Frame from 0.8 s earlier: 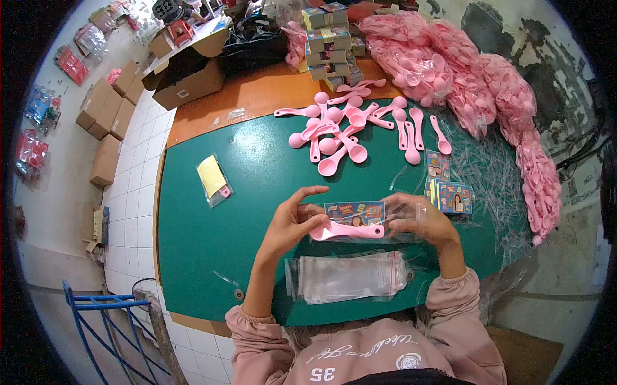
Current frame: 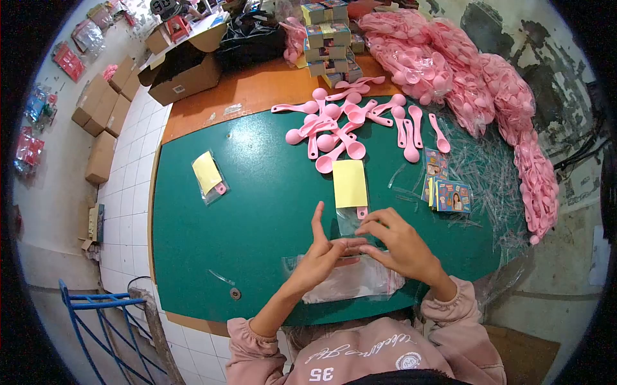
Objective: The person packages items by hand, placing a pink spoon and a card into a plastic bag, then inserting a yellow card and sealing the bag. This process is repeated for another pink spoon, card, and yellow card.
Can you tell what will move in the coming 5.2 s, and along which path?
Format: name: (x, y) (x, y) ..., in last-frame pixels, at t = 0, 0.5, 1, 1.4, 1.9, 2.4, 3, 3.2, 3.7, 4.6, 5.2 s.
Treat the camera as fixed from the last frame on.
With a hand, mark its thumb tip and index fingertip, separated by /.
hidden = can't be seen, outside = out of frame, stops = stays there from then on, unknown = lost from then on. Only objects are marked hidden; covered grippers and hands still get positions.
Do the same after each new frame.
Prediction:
clear packet with pink spoon and yellow-backed card: (351, 195) (350, 199) (348, 202) (347, 202) (348, 203) (348, 200) (344, 201) (344, 200) (341, 200) (195, 200) (195, 200)
pink plastic spoon: (348, 142) (348, 142) (348, 142) (348, 142) (348, 142) (348, 142) (348, 142) (348, 142) (348, 142) (385, 192) (379, 184)
clear plastic bag: (349, 278) (349, 278) (349, 278) (349, 278) (349, 278) (349, 278) (349, 278) (349, 278) (349, 278) (348, 273) (350, 230)
left hand: (342, 235)/(322, 206) (338, 236)/(326, 198) (338, 232)/(334, 201) (337, 234)/(334, 204) (341, 241)/(350, 226) (332, 228)/(344, 222) (341, 231)/(337, 229) (341, 228)/(333, 222) (335, 229)/(330, 202) (366, 252)/(364, 239) (342, 218)/(341, 198)
right hand: (365, 250)/(363, 233) (351, 250)/(351, 241) (385, 244)/(387, 232) (349, 254)/(349, 242) (473, 177)/(473, 175) (365, 231)/(366, 218) (369, 217)/(371, 216) (368, 213)/(373, 211) (366, 215)/(364, 205) (384, 175)/(382, 155) (403, 170)/(401, 169)

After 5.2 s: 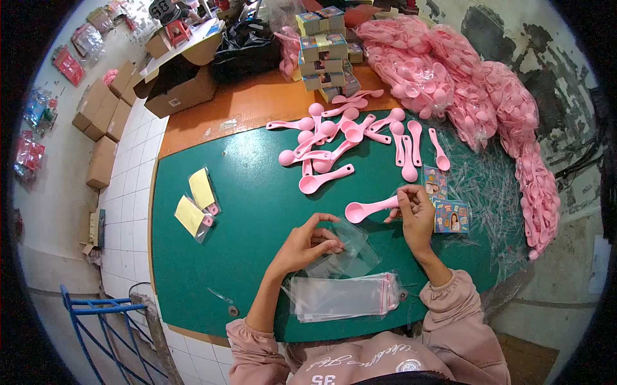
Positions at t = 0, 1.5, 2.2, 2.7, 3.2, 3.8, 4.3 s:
pink plastic spoon: (374, 207) (329, 253) (330, 259) (326, 259) (325, 258) (350, 247) (354, 231)
clear plastic bag: (345, 251) (337, 239) (340, 248) (338, 252) (339, 252) (353, 240) (356, 223)
colorful printed card: (451, 218) (451, 218) (411, 207) (377, 229) (361, 241) (349, 234) (354, 219)
left hand: (336, 242)/(336, 221) (325, 224)/(343, 228) (337, 233)/(352, 234) (334, 230)/(342, 240) (337, 242)/(339, 238) (331, 250)/(328, 207) (325, 224)/(330, 212)
right hand: (399, 194)/(397, 191) (383, 246)/(372, 220) (436, 207)/(439, 199) (402, 224)/(399, 214) (378, 236)/(384, 227) (368, 238)/(373, 229) (367, 229)/(366, 214)

